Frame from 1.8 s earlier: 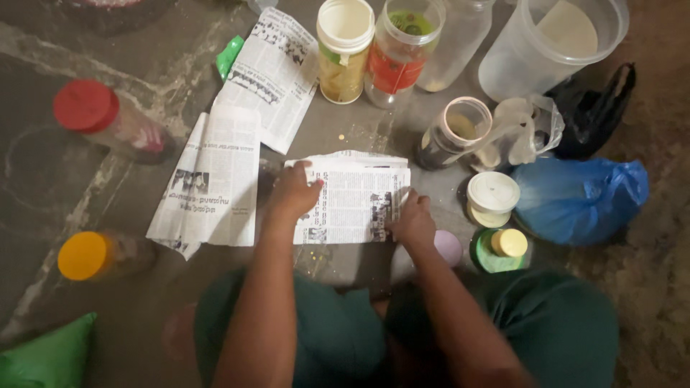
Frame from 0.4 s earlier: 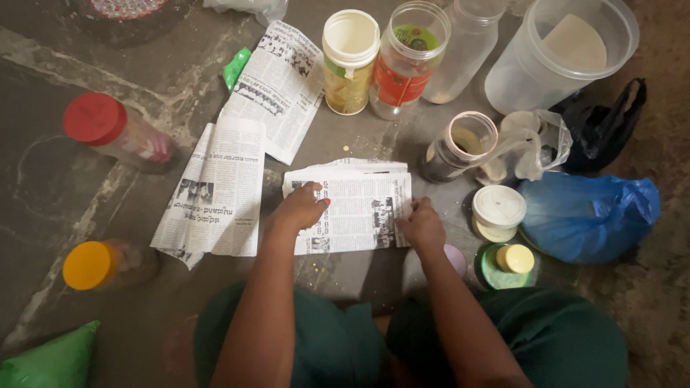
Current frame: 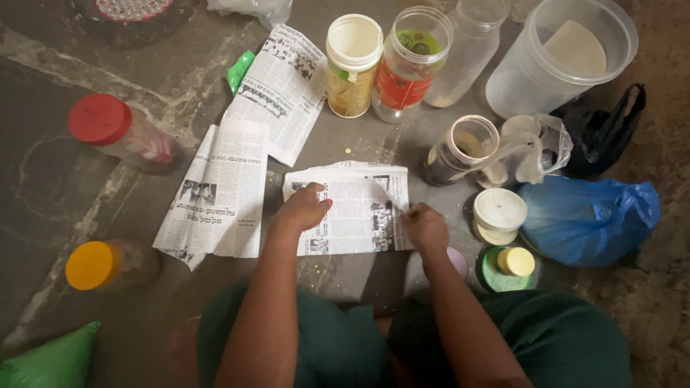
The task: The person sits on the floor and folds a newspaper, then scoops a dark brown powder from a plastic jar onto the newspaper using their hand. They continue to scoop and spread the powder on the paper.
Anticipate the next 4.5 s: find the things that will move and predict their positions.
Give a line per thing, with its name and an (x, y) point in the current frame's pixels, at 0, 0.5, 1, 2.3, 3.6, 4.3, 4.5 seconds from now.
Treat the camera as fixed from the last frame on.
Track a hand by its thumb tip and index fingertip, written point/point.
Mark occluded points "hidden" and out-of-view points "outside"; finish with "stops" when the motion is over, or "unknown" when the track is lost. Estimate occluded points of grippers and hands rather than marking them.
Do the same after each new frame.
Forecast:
clear plastic jar of dark powder: (460, 151) (460, 151) (460, 151) (456, 155) (370, 168) (417, 197) (424, 193)
left hand: (329, 201)/(319, 188) (327, 201)/(317, 188) (329, 200)/(320, 185) (330, 201)/(319, 186) (380, 203)/(352, 142) (403, 234)/(386, 148) (392, 224)/(364, 135)
right hand: (402, 217)/(411, 212) (405, 216)/(411, 213) (416, 208)/(422, 207) (437, 176)/(458, 161) (361, 221)/(412, 157) (373, 216)/(411, 165) (378, 214)/(422, 164)

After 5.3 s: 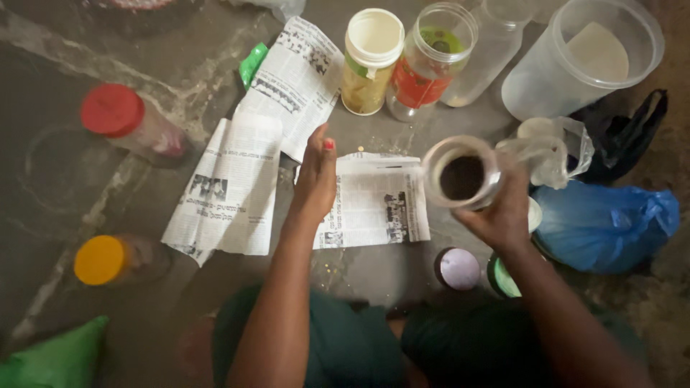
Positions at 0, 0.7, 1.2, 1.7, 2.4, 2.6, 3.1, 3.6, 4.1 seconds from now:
clear plastic jar of dark powder: (465, 175) (427, 197) (385, 161) (333, 121) stops
left hand: (328, 143)/(321, 124) (357, 158)/(400, 181) (316, 139)/(348, 141) (266, 138)/(299, 130) stops
right hand: (447, 205)/(489, 153) (398, 229)/(443, 167) (428, 205)/(435, 162) (414, 226)/(432, 191) (416, 226)/(438, 190) (417, 228)/(445, 193) (417, 228)/(439, 196) stops

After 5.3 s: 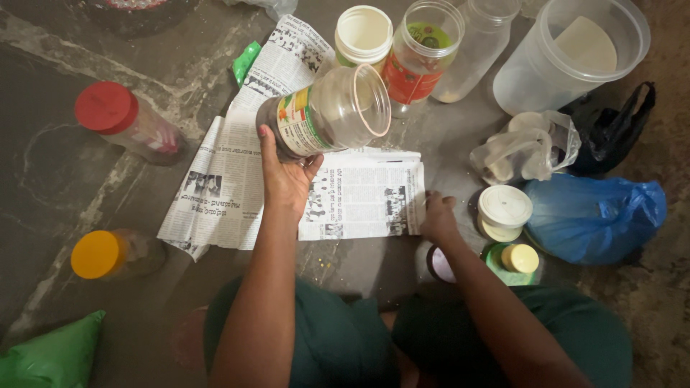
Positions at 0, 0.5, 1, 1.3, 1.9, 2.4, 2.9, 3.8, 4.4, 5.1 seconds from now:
folded newspaper piece: (361, 195) (398, 189) (390, 192) stops
clear plastic jar of dark powder: (323, 113) (330, 117) (359, 135) (382, 160) (375, 167) (360, 170) (355, 170) (342, 160) stops
dark brown powder: hidden hidden hidden hidden hidden hidden hidden (387, 159) (411, 186) (391, 193)
left hand: (259, 130)/(291, 123) (270, 129)/(297, 123) (306, 134)/(328, 133) (333, 145)/(351, 151) (322, 141)/(345, 152) (312, 139)/(329, 150) (314, 141)/(329, 155) (295, 140)/(306, 149) (291, 140)/(301, 148) (293, 141)/(301, 149)
right hand: (424, 218)/(434, 194) (452, 197)/(474, 173) (485, 157)/(483, 144) (442, 194)/(428, 183) (382, 188)/(373, 183) (348, 176)/(341, 166) (360, 160)/(353, 158) (407, 152)/(390, 152) (422, 180)/(411, 178) (419, 173)/(413, 165)

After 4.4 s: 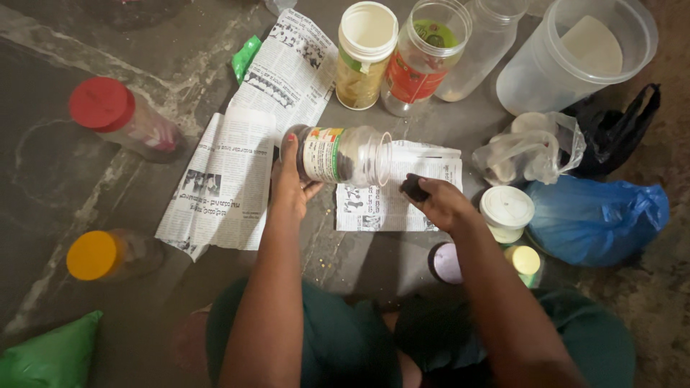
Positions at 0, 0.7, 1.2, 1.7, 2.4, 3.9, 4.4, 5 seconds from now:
clear plastic jar of dark powder: (340, 155) (339, 156) (343, 158) (345, 157) (356, 174) (348, 164) (335, 150) (333, 147)
dark brown powder: (413, 188) (393, 195) stops
left hand: (290, 138)/(299, 146) (292, 139)/(299, 147) (294, 138)/(302, 147) (297, 137)/(307, 146) (318, 143)/(324, 154) (301, 138)/(311, 150) (278, 138)/(297, 147) (273, 137)/(298, 144)
right hand: (421, 180)/(410, 178) (419, 172)/(413, 164) (422, 172)/(425, 164) (413, 163)/(401, 157) (360, 180)/(351, 170) (398, 156)/(379, 156) (436, 156)/(414, 156) (423, 185)/(416, 178)

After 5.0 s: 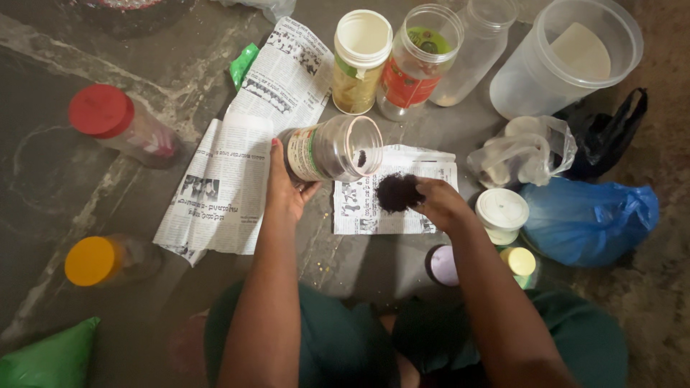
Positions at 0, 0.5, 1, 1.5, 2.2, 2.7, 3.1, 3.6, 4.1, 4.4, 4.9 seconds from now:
clear plastic jar of dark powder: (331, 151) (338, 155) (359, 172) (345, 157) (335, 157) (337, 158) (345, 167) (346, 169) (341, 167) (331, 159) (324, 156)
left hand: (272, 141)/(296, 148) (283, 145)/(308, 154) (309, 149)/(328, 162) (309, 139)/(348, 145) (304, 139)/(340, 148) (307, 140)/(338, 149) (320, 143)/(349, 155) (326, 148)/(346, 162) (320, 146)/(342, 160) (308, 143)/(336, 153) (296, 141)/(326, 150)
right hand: (421, 188)/(413, 181) (389, 202)/(408, 139) (374, 211)/(402, 141) (356, 204)/(383, 142) (413, 201)/(407, 180) (363, 201)/(352, 183) (363, 208)/(342, 194) (336, 181)/(333, 167) (342, 164)/(330, 159) (349, 182)/(335, 162) (366, 188)/(347, 163)

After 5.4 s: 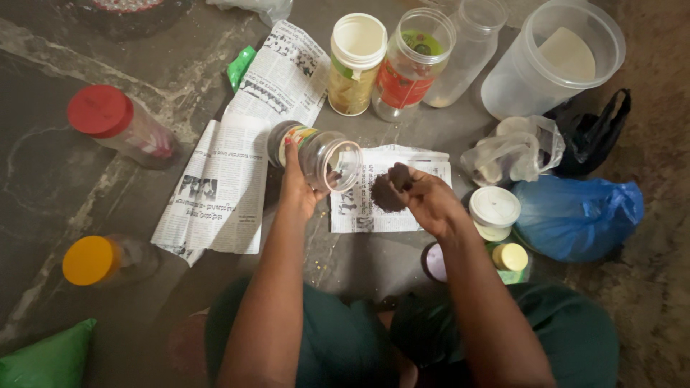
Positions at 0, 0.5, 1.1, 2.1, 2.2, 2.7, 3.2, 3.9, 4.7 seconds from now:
folded newspaper piece: (390, 191) (390, 191) (390, 191) (389, 190) (390, 189) (386, 193) (392, 210) (396, 202) (390, 190)
right hand: (408, 194)/(393, 172) (413, 189)/(398, 175) (410, 166)/(414, 159) (413, 216)/(427, 187) (411, 220)/(423, 187) (407, 222)/(417, 188) (405, 220)/(420, 186) (410, 216)/(422, 186) (415, 217)/(418, 200)

